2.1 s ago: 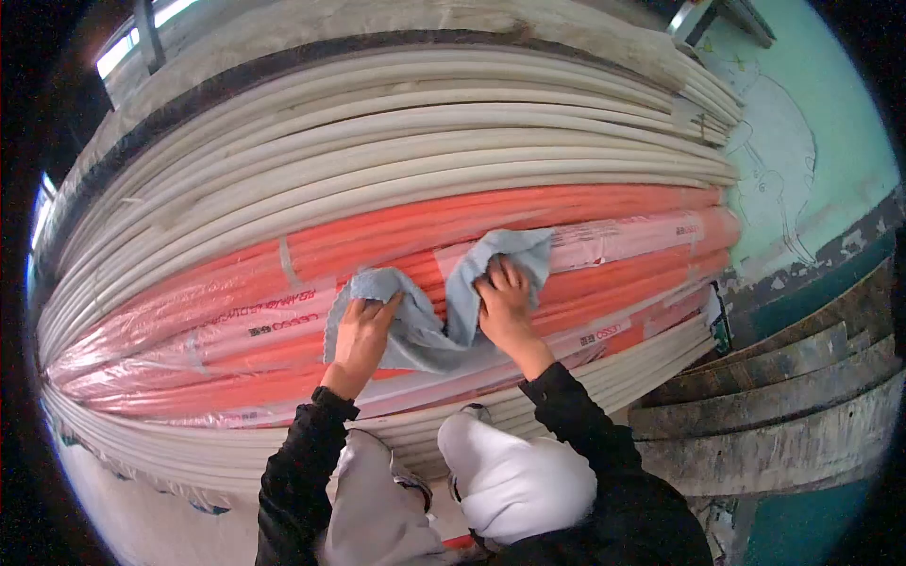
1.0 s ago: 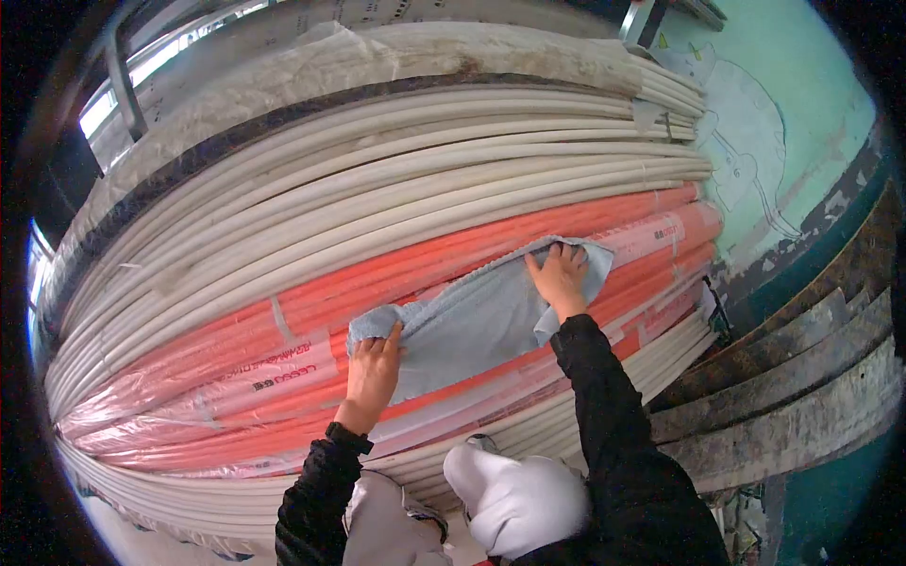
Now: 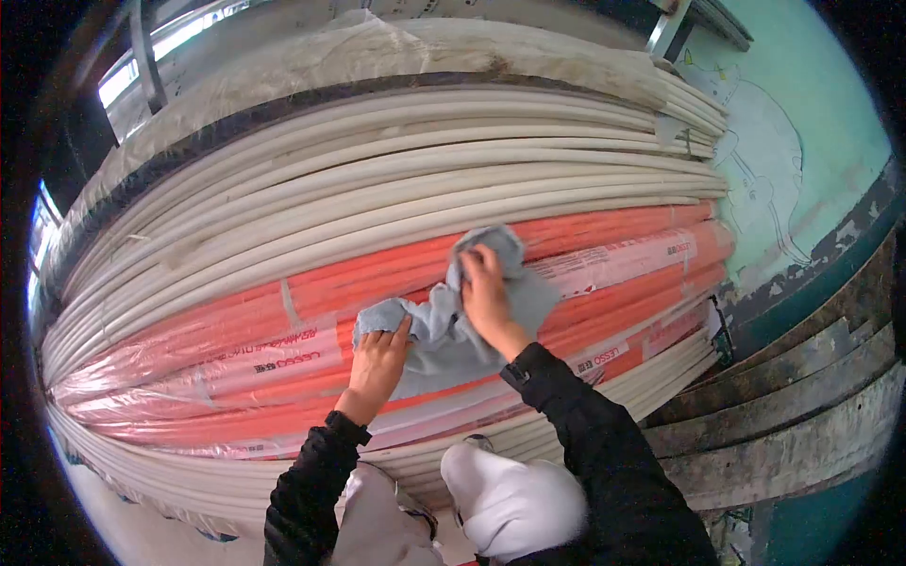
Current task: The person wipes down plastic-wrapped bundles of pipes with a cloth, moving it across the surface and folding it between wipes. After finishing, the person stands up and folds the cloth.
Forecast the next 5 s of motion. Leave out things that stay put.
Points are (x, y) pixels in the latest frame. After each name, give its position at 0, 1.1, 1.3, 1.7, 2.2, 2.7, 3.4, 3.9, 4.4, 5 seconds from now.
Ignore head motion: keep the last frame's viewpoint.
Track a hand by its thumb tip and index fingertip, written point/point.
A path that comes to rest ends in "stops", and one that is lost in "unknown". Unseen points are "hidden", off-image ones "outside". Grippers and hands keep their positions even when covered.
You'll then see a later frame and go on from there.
light gray-blue cloth: (447, 323) (462, 324) (439, 321) (490, 304) (479, 319) (449, 330) (484, 318) (447, 324) (473, 324) (422, 352)
left hand: (410, 346)/(407, 318) (406, 342)/(390, 296) (392, 300)/(375, 260) (421, 290)/(438, 248) (417, 328)/(423, 299) (412, 335)/(412, 321) (410, 331)/(416, 293) (411, 335)/(413, 312) (408, 335)/(418, 297) (395, 370)/(403, 334)
right hand: (468, 277)/(464, 252) (519, 258)/(535, 223) (485, 272)/(477, 237) (552, 253)/(554, 220) (529, 277)/(532, 265) (474, 297)/(464, 286) (551, 259)/(561, 240) (462, 289)/(459, 256) (521, 275)/(522, 249) (435, 338)/(423, 316)

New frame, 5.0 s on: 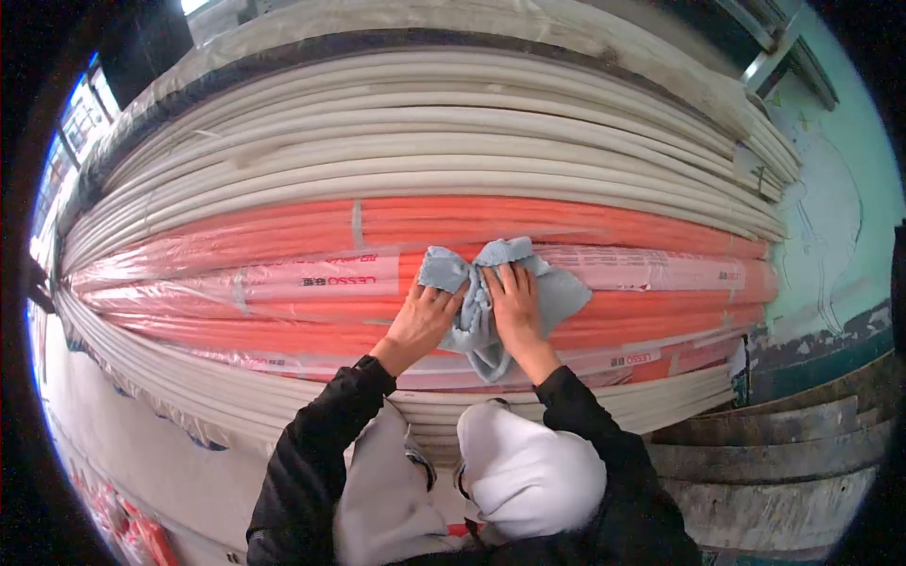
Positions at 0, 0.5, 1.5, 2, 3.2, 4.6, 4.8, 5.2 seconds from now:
light gray-blue cloth: (478, 303) (527, 314) (455, 301) (453, 302) (384, 325) (374, 285) (370, 282) (362, 288)
left hand: (447, 314)/(465, 281) (465, 305)/(482, 269) (425, 295)/(430, 257) (420, 293)/(416, 259) (309, 301)/(308, 277) (354, 251)/(356, 211) (351, 250)/(348, 207) (321, 250)/(317, 209)
right hand: (495, 292)/(488, 269) (610, 283)/(612, 255) (480, 285)/(467, 250) (475, 295)/(453, 254) (431, 299)/(416, 278) (392, 246)/(373, 215) (388, 249)/(373, 218) (408, 254)/(386, 221)

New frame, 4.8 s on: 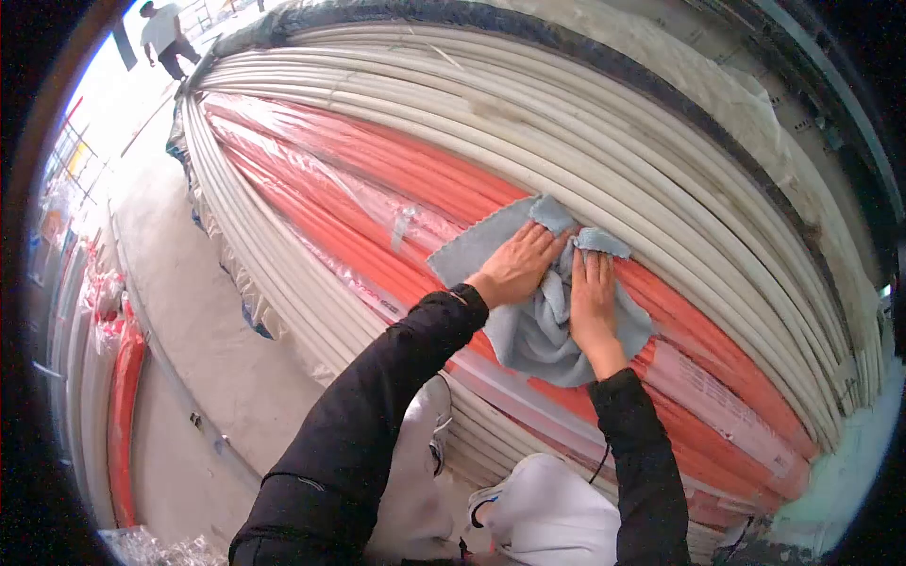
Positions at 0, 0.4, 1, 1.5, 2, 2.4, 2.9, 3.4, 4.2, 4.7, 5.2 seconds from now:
light gray-blue cloth: (545, 303) (534, 303) (523, 293) (513, 282) (521, 285) (511, 281) (522, 280) (544, 291) (581, 314) (531, 294) (515, 284)
left hand: (546, 264)/(570, 226) (516, 243)/(538, 206) (468, 217)/(474, 180) (461, 208)/(462, 176) (494, 243)/(506, 210) (456, 209)/(455, 177) (508, 244)/(508, 201) (552, 300)/(570, 255) (585, 302)/(598, 277) (506, 244)/(510, 215) (493, 231)/(493, 194)
right hand: (578, 284)/(581, 248) (591, 300)/(591, 259) (586, 298)/(613, 268) (552, 296)/(590, 264) (551, 295)/(587, 265) (552, 296)/(585, 266) (552, 297)/(586, 265) (566, 313)/(586, 278) (614, 334)/(643, 304) (580, 314)/(604, 285) (561, 297)/(580, 265)

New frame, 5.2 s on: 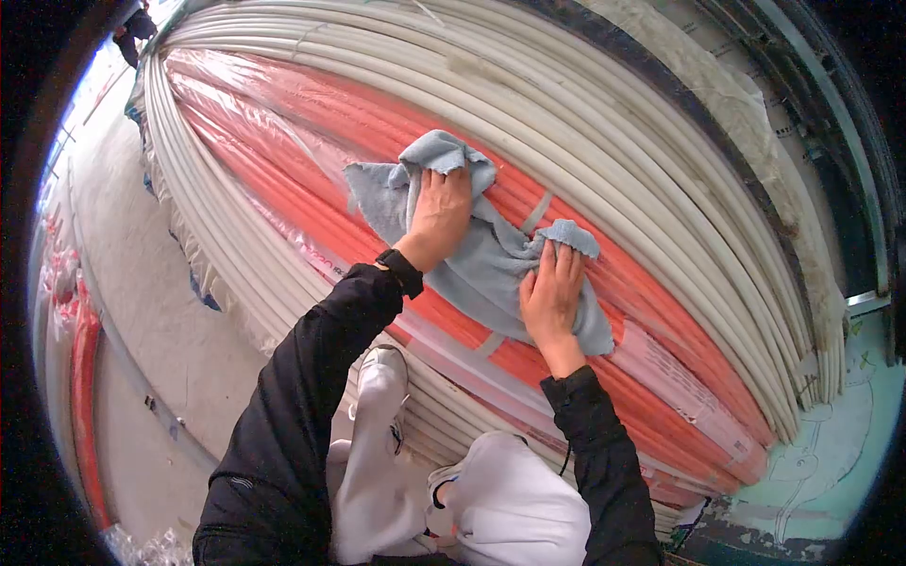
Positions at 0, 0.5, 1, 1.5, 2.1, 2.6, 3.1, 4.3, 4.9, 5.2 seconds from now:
light gray-blue cloth: (481, 255) (498, 261) (525, 277) (523, 278) (567, 298) (589, 335) (575, 333) (581, 360) (520, 310) (529, 320)
left hand: (460, 197)/(464, 156) (514, 248)/(531, 216) (547, 274)/(572, 239) (486, 224)/(506, 189) (561, 281)/(604, 258) (555, 319)/(595, 303) (541, 323)/(583, 307) (547, 339)/(591, 323) (475, 285)/(508, 249) (493, 306)/(524, 261)
right hand: (530, 271)/(552, 239) (539, 276)/(555, 239) (568, 296)/(587, 260) (588, 297)/(610, 270) (597, 296)/(614, 265) (653, 337)/(674, 313) (641, 338)/(671, 328) (658, 383)/(677, 373) (544, 321)/(560, 293) (539, 334)/(547, 308)

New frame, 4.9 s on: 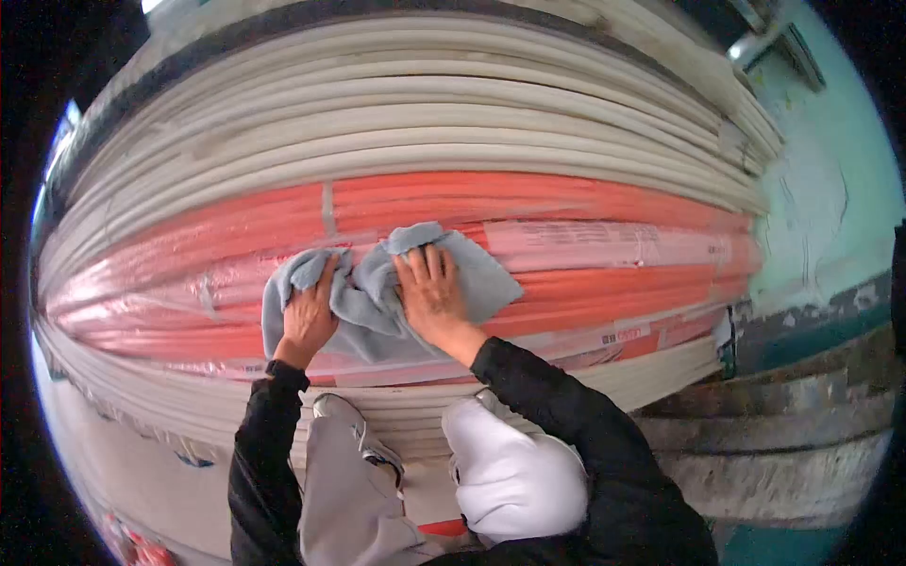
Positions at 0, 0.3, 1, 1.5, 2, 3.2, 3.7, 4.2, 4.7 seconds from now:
light gray-blue cloth: (379, 294) (393, 296) (465, 330) (455, 330) (402, 330) (511, 348) (501, 345) (490, 354) (462, 340)
left hand: (335, 301)/(331, 254) (362, 306)/(348, 254) (426, 327)/(466, 305) (403, 321)/(439, 296) (353, 319)/(376, 290) (432, 357)/(466, 331) (412, 355)/(443, 326) (414, 352)/(435, 327) (414, 355)/(432, 330)
right hand: (404, 287)/(397, 254) (408, 302)/(396, 276) (527, 319)/(537, 291) (518, 306)/(547, 279) (429, 327)/(418, 301) (573, 325)/(603, 304) (580, 317)/(595, 296) (535, 325)/(540, 304) (460, 347)/(451, 321)

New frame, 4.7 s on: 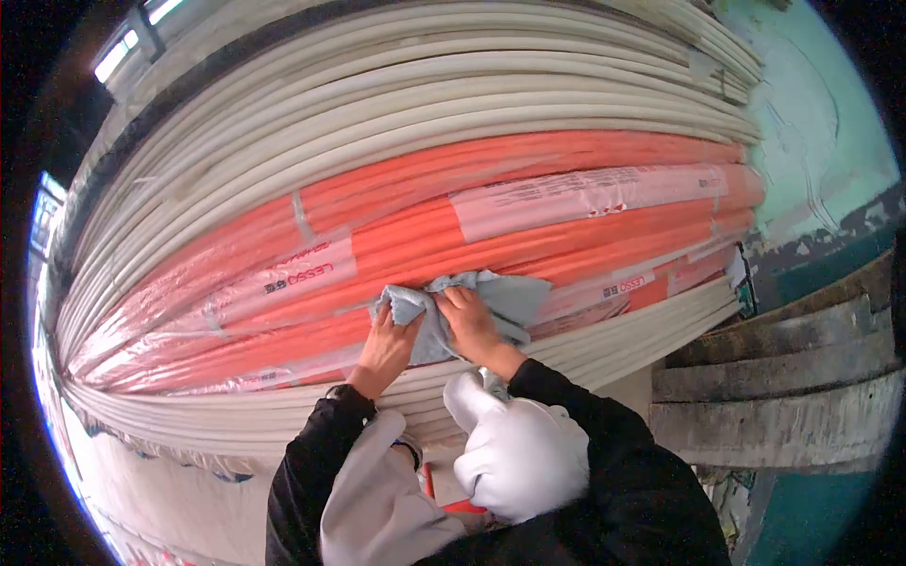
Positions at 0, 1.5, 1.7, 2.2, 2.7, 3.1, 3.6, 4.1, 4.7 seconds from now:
light gray-blue cloth: (450, 314) (358, 287) (330, 300) (420, 277) (421, 263) (361, 286) stops
left hand: (407, 336)/(420, 310) (325, 292)/(297, 259) (312, 299)/(297, 274) (373, 295)/(378, 267) (392, 268)/(379, 229) (327, 288)/(303, 251) (331, 280)/(321, 258) (360, 291)/(343, 265) (337, 271)/(331, 247)
right hand: (450, 321)/(435, 297) (409, 277)/(398, 251) (353, 289)/(330, 275) (487, 249)/(485, 219) (441, 243)/(434, 208) (384, 263)/(363, 227) (386, 259)/(375, 244) (379, 273)/(366, 253) (376, 270)/(365, 256)

